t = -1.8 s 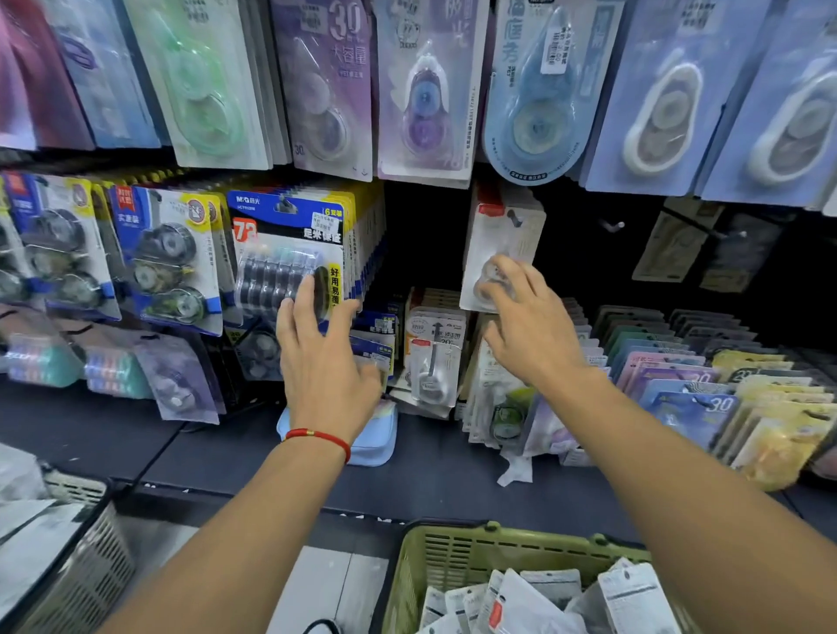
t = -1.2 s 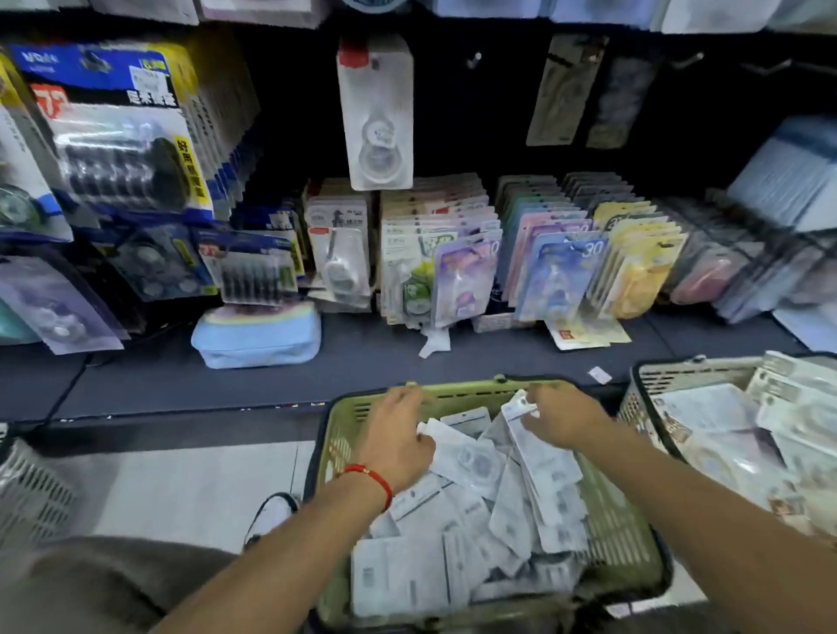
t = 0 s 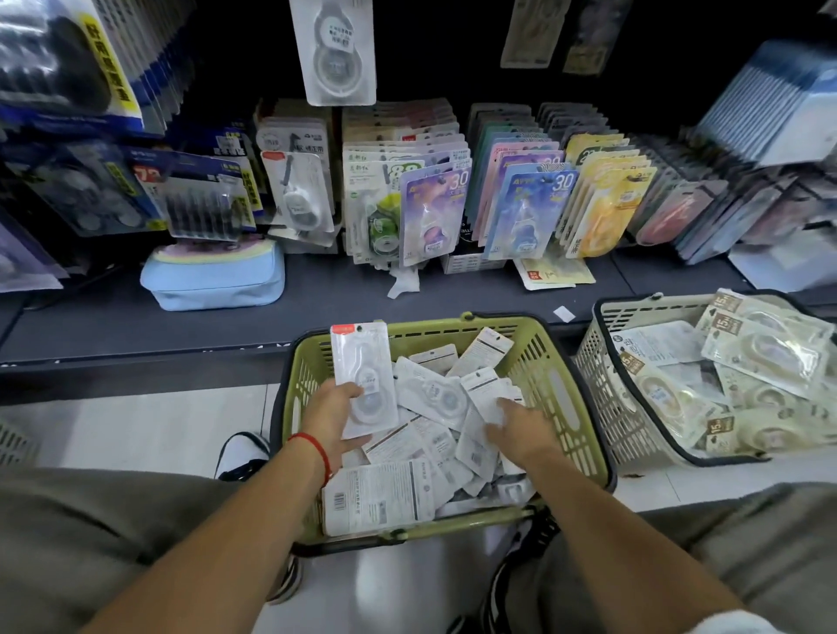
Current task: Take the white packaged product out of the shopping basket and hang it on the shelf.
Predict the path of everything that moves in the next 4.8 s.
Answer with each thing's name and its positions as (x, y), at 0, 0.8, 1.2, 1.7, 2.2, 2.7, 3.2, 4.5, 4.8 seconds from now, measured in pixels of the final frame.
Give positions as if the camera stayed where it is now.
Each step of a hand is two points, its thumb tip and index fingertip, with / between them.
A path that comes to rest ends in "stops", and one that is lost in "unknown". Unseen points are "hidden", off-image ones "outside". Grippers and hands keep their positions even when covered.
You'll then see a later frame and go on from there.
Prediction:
white correction tape pack: (364, 376) (345, 389) (355, 390) (355, 382) (335, 371) (352, 264) (222, 76) (192, 63) (179, 55)
white correction tape pack: (494, 403) (418, 378) (384, 400) (389, 395) (352, 371) (369, 259) (250, 38) (215, 30) (247, 37)
white correction tape pack: hidden hidden (500, 403) (491, 376) (384, 386) (394, 278) (289, 82) (287, 58) (353, 26)
white correction tape pack: hidden hidden hidden hidden (490, 408) (451, 263) outside outside outside
left hand: (360, 390)/(360, 383) (366, 409)/(350, 378) (399, 411)/(377, 381) (401, 397)/(384, 380) (388, 392)/(360, 367) (413, 284)/(375, 255) (324, 97)/(248, 38) (315, 65)/(232, 31) (256, 39)/(205, 12)
right hand: (490, 426)/(503, 405) (449, 393)/(443, 401) (476, 423)/(496, 395) (508, 377)/(500, 369) (460, 443)/(483, 428) (459, 262)/(451, 259) (390, 88)/(395, 67) (310, 36)/(314, 57) (341, 19)/(372, 8)

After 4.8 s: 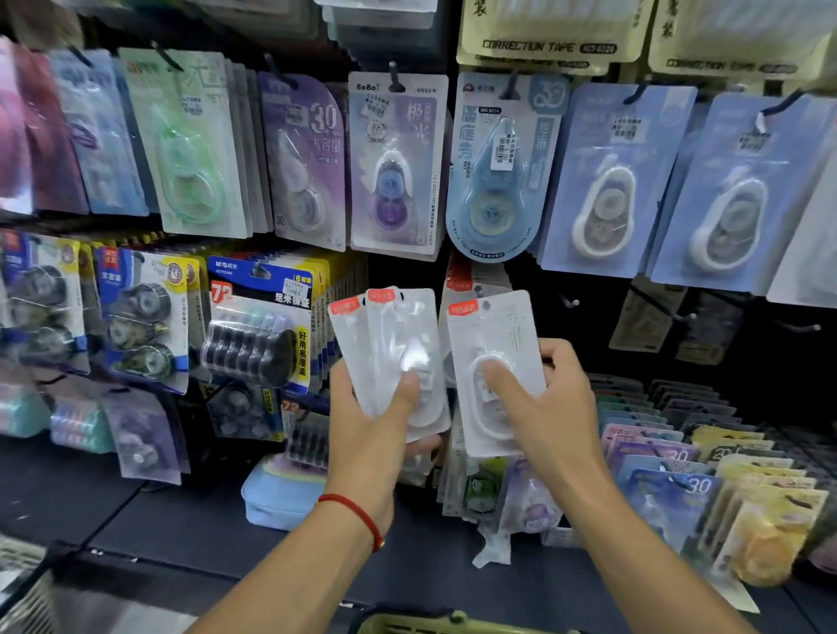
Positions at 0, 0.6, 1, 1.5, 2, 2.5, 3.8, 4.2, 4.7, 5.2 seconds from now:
white correction tape pack: (352, 353) (326, 343) (382, 358) (368, 361) (386, 361) (468, 352) (421, 323) stops
white correction tape pack: (408, 362) (380, 346) (447, 372) (482, 360) (472, 340) (445, 333) hidden hidden hidden hidden
white correction tape pack: (497, 373) (480, 343) (499, 324) hidden hidden hidden hidden hidden hidden hidden
green shopping basket: (464, 625) (464, 625) (464, 625) (464, 625) (464, 625) (464, 625) outside outside outside outside
left hand: (416, 370)/(385, 348) (387, 365)/(346, 335) (442, 388)/(417, 362) (380, 368)/(368, 348) (398, 381)/(389, 358) (460, 407)/(451, 372) outside/(410, 630) outside outside outside
right hand: (487, 363)/(512, 352) (485, 361)/(504, 353) (456, 381)/(462, 382) (485, 354)/(498, 360) (469, 410)/(456, 357) (491, 377)/(499, 369) outside outside outside outside

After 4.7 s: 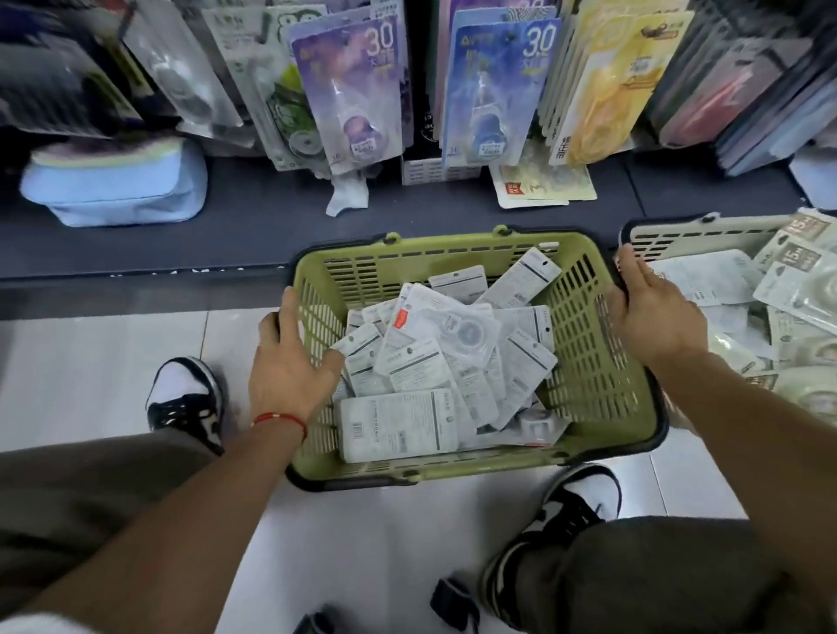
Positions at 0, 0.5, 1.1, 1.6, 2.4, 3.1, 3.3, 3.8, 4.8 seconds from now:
green shopping basket: (473, 356) (495, 345) (251, 49) stops
white correction tape pack: (442, 329) (435, 320) (348, 320) (365, 332) (333, 357) (312, 120) outside outside outside
white correction tape pack: hidden hidden (425, 333) (414, 345) (371, 369) (350, 117) outside outside outside
white correction tape pack: hidden hidden hidden hidden (436, 399) (425, 92) outside outside hidden
left hand: (333, 351)/(289, 289) (341, 354)/(294, 291) (351, 308)/(349, 298) (366, 347)/(365, 321) (377, 374)/(351, 337) (380, 139)/(349, 68) outside outside outside
right hand: (613, 284)/(628, 248) (461, 350)/(471, 299) (408, 339)/(410, 341) (445, 363)/(419, 355) (434, 402)/(467, 370) (417, 128)/(427, 144) outside outside outside

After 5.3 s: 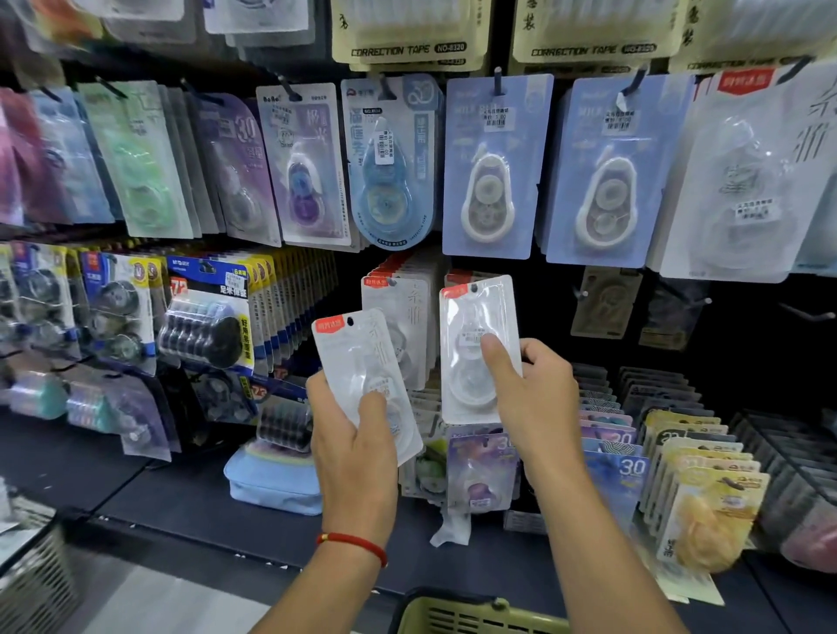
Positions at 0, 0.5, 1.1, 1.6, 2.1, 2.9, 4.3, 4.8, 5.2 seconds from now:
white correction tape pack: (366, 386) (461, 358) (471, 345) (472, 321) (472, 321) (472, 321) (472, 321) (472, 321) hidden
white correction tape pack: (480, 349) (499, 297) hidden hidden hidden hidden hidden hidden hidden
white correction tape pack: hidden hidden hidden hidden outside outside outside (386, 392) (305, 383)
white correction tape pack: hidden hidden hidden hidden outside outside outside (429, 398) (356, 388)
white correction tape pack: hidden hidden hidden hidden hidden hidden outside (501, 430) (470, 347)
left hand: (371, 394)/(359, 364) (445, 399)/(412, 346) (441, 398)/(434, 358) (443, 500)/(444, 451) outside outside outside (461, 458)/(446, 392) (374, 426)/(339, 381)
right hand: (490, 334)/(493, 365) (475, 372)/(468, 369) (480, 341)/(479, 342) (522, 466)/(527, 480) outside outside outside (514, 440)/(522, 411) (476, 352)/(491, 314)

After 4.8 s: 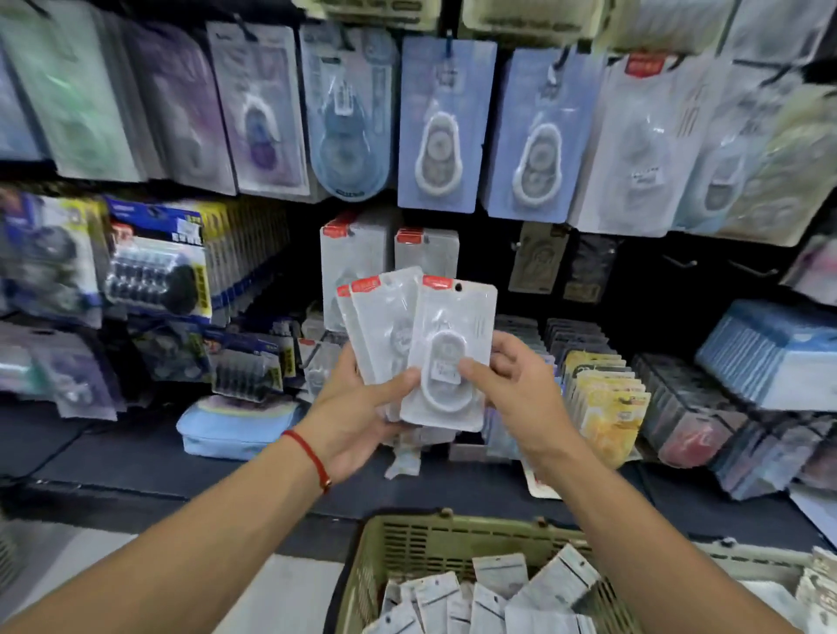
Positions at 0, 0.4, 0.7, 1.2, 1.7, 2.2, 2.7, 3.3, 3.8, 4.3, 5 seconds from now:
white correction tape pack: (351, 327) (273, 323) (275, 318) (267, 308) (292, 319) (300, 327) (301, 319) (346, 325) (399, 317) (422, 286) (431, 257)
white correction tape pack: (388, 333) (320, 328) (327, 313) (322, 305) (358, 323) (428, 291) (423, 283) (428, 247) (411, 226) (411, 226) hidden
white correction tape pack: (450, 353) (424, 287) (418, 291) (421, 288) (427, 272) hidden hidden hidden hidden hidden hidden
left hand: (417, 378)/(403, 327) (339, 359)/(305, 320) (346, 346)/(308, 305) (343, 336)/(301, 300) (373, 356)/(346, 315) (321, 350)/(304, 315) (320, 347)/(306, 316) (360, 350)/(339, 326) (392, 336)/(379, 296) (396, 332)/(383, 294) (366, 375)/(378, 326)
right hand: (460, 363)/(466, 340) (429, 294)/(442, 260) (425, 289)/(432, 261) (430, 282)/(428, 269) (379, 334)/(377, 341) (440, 284)/(438, 288) (428, 322)/(469, 290) (430, 307)/(419, 261) (411, 336)/(412, 329) (436, 294)/(433, 291) (440, 280)/(456, 275)

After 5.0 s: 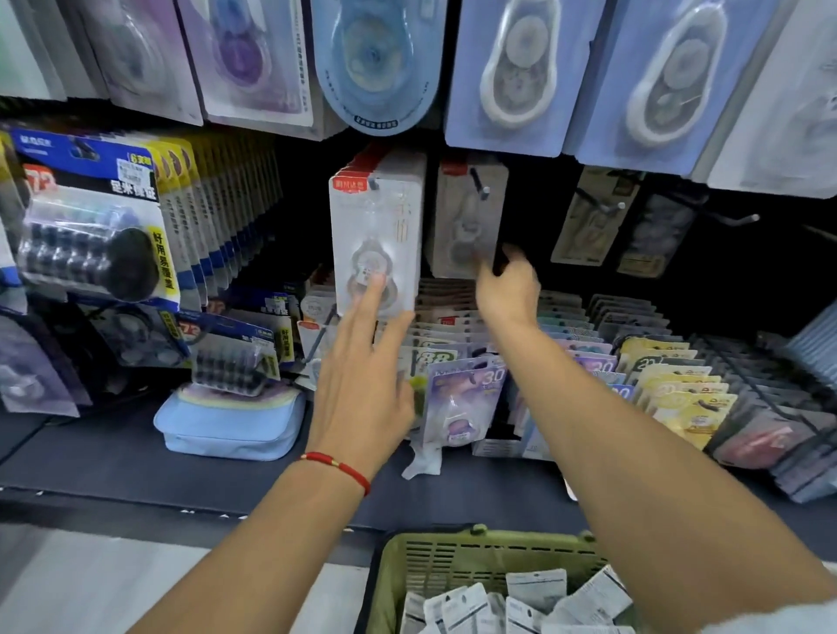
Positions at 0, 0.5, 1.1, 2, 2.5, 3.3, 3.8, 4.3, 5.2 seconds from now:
green shopping basket: (517, 591) outside outside outside stops
white correction tape pack: (468, 220) (481, 278) (481, 278) (481, 278) (481, 278) (481, 278) (481, 278) (481, 278) hidden
white correction tape pack: hidden outside outside outside outside outside outside (419, 524) (332, 294)
white correction tape pack: hidden hidden hidden outside outside outside outside (463, 560) (384, 305)
white correction tape pack: hidden hidden hidden hidden hidden hidden outside (496, 535) (488, 265)
left hand: (392, 380)/(407, 315) (410, 610)/(448, 554) (361, 610)/(356, 572) outside/(415, 625) (340, 633)/(341, 614) outside/(448, 632) outside/(423, 628) (482, 542)/(448, 498) (404, 347)/(361, 288)
right hand: (481, 251)/(498, 244) (633, 573)/(628, 531) (638, 591)/(648, 531) (444, 619)/outside outside (489, 628)/(477, 633) outside (519, 495)/(492, 479) (497, 278)/(504, 264)

